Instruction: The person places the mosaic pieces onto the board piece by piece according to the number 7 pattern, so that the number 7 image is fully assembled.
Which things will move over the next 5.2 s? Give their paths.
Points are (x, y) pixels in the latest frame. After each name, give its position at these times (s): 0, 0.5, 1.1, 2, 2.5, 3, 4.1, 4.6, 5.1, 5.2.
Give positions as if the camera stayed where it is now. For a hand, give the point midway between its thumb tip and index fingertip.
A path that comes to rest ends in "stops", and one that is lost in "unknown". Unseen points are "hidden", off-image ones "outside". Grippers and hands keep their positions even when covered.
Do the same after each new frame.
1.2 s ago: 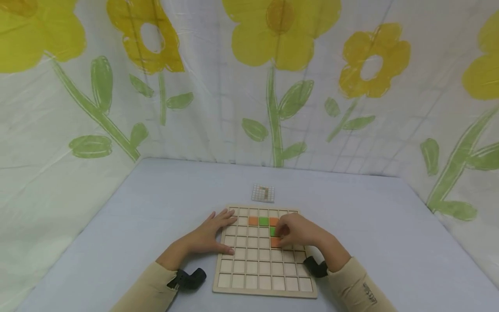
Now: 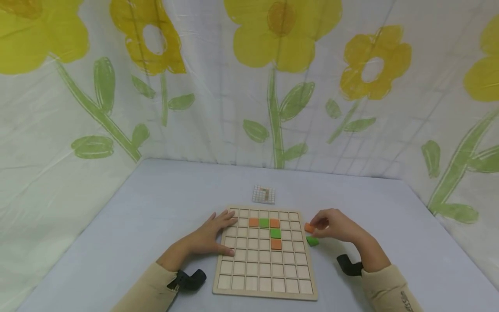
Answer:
green square mosaic tile: (313, 241) (313, 241) (312, 240) (312, 241) (303, 241) (290, 247) (277, 255) stops
right hand: (308, 233) (308, 238) (310, 239) (310, 242) (302, 244) (289, 250) (275, 257) stops

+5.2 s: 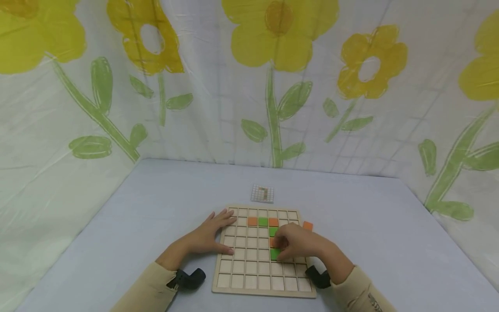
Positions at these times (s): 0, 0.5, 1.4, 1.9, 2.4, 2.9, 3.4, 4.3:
orange square mosaic tile: (308, 226) (308, 226) (307, 226) (308, 226) (308, 226) (303, 226) (291, 236) hidden
right hand: (272, 255) (286, 232) (306, 228) (306, 229) (307, 226) (301, 228) (289, 238) unknown

